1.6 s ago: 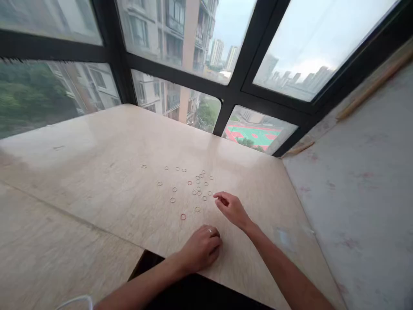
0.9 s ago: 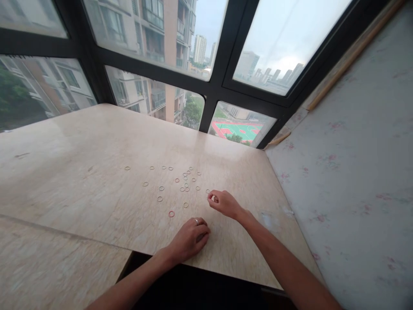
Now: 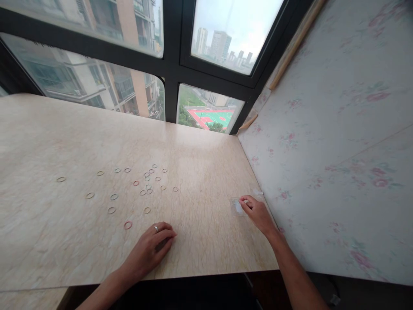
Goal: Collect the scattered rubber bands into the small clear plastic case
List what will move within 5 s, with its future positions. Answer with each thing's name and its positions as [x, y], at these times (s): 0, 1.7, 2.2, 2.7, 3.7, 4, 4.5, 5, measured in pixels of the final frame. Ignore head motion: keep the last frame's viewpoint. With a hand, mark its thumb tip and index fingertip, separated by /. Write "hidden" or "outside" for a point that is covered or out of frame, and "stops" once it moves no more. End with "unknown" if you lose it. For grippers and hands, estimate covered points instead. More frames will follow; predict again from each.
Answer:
green rubber band: [114, 197] [112, 198] [115, 201] [167, 189] hidden hidden hidden hidden
left hand: [170, 238]/[176, 238] [109, 200]/[113, 202] [108, 204]/[108, 205] [170, 190]/[166, 190] [219, 196]/[218, 195] [175, 205]/[176, 203] [144, 231]/[150, 229] [143, 233]/[150, 231]
right hand: [241, 201]/[240, 203] [238, 225]/[230, 221] [237, 225]/[230, 221] [236, 224]/[228, 221] [240, 225]/[230, 222] [236, 227]/[229, 225] [186, 214]/[183, 208] [148, 188]/[147, 187]

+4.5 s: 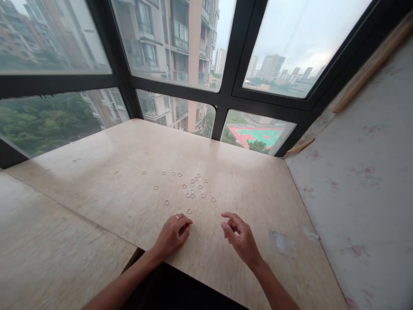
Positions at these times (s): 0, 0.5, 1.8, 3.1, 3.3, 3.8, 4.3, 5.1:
green rubber band: [192, 191] [192, 190] [218, 197] hidden hidden hidden hidden hidden
green rubber band: [192, 186] [192, 186] [192, 186] [192, 186] [192, 186] [192, 181] [202, 184] [276, 229]
left hand: [187, 226]/[191, 226] [186, 227]/[191, 228] [191, 238]/[196, 241] [191, 200]/[194, 197] [191, 186]/[191, 184] [194, 182]/[190, 187] [204, 182]/[202, 185] [275, 226]/[277, 231]
right hand: [224, 224]/[220, 217] [193, 191]/[192, 190] [219, 197]/[218, 198] [278, 271]/[269, 262] [280, 270]/[270, 258] [279, 268]/[274, 251] [280, 266]/[273, 250] [283, 262]/[273, 250]

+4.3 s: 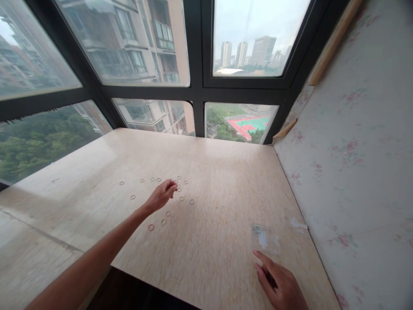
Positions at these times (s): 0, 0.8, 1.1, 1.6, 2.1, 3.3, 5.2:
green rubber band: [176, 188] [257, 226] hidden hidden hidden hidden hidden
left hand: [176, 186]/[176, 189] [255, 223]/[258, 229] [250, 221]/[253, 220] [192, 232]/[200, 225] [177, 250]/[181, 251] [178, 246]/[184, 247] [143, 186]/[147, 186]
right hand: [259, 269]/[252, 251] [262, 264]/[253, 251] [262, 264]/[254, 250] [256, 268]/[250, 255] [184, 199]/[185, 192] [181, 178]/[186, 186] [236, 267]/[232, 264]

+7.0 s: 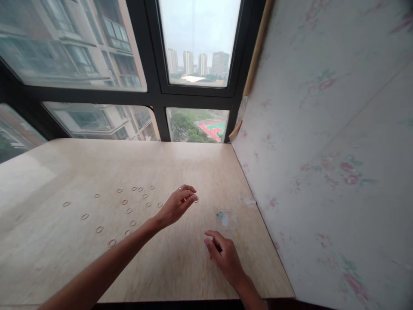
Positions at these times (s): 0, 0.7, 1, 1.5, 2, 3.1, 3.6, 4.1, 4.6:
dark rubber band: [159, 205] [159, 205] [159, 205] [159, 205] [160, 205] [196, 217] [227, 218] [234, 214] hidden
left hand: [196, 197]/[196, 204] [213, 210]/[220, 207] [186, 221]/[192, 219] [170, 227]/[175, 224] [173, 231]/[176, 233] [172, 226]/[170, 236] stops
right hand: [207, 240]/[203, 236] [209, 238]/[204, 235] [208, 240]/[204, 236] [184, 226]/[184, 217] [159, 207]/[160, 205] [191, 213]/[197, 222] [230, 213]/[228, 210] [233, 212]/[232, 214] [234, 216]/[232, 213]

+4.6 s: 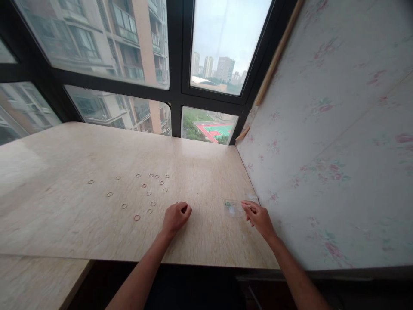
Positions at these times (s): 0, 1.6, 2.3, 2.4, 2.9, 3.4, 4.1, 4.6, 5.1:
dark rubber band: [124, 206] hidden [150, 202] [168, 198] [233, 202] hidden hidden hidden hidden
right hand: [241, 203]/[238, 202] [240, 226]/[240, 224] [240, 225]/[239, 224] [241, 224]/[239, 224] [243, 222]/[239, 222] [243, 222]/[239, 223] [240, 225]/[237, 225] [176, 204]/[173, 198] [155, 205]/[159, 207]

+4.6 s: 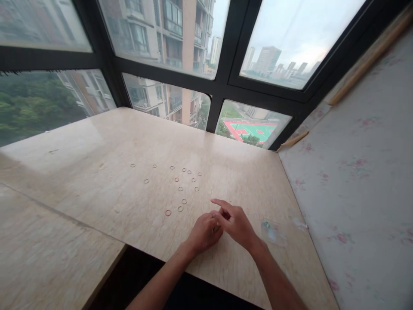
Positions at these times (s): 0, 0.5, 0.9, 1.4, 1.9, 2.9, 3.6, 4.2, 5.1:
dark rubber band: [184, 201] [184, 202] [188, 203] [234, 200] [287, 226] hidden hidden hidden hidden
dark rubber band: [181, 189] [181, 189] [181, 189] [181, 189] [181, 189] [181, 189] [182, 188] [181, 193] [179, 197]
left hand: [221, 226]/[222, 229] [220, 226]/[223, 229] [220, 225]/[222, 228] [221, 222]/[224, 225] [222, 219]/[223, 222] [217, 213]/[218, 216] [183, 188]/[180, 192] [181, 191]/[179, 194] [177, 197]/[178, 198]
right hand: [214, 212]/[210, 202] [188, 202]/[190, 205] [190, 204]/[192, 203] [235, 202]/[234, 203] [287, 227]/[284, 230] [301, 252]/[296, 243] [298, 254]/[294, 244] [295, 253]/[291, 243] [294, 251]/[290, 243]

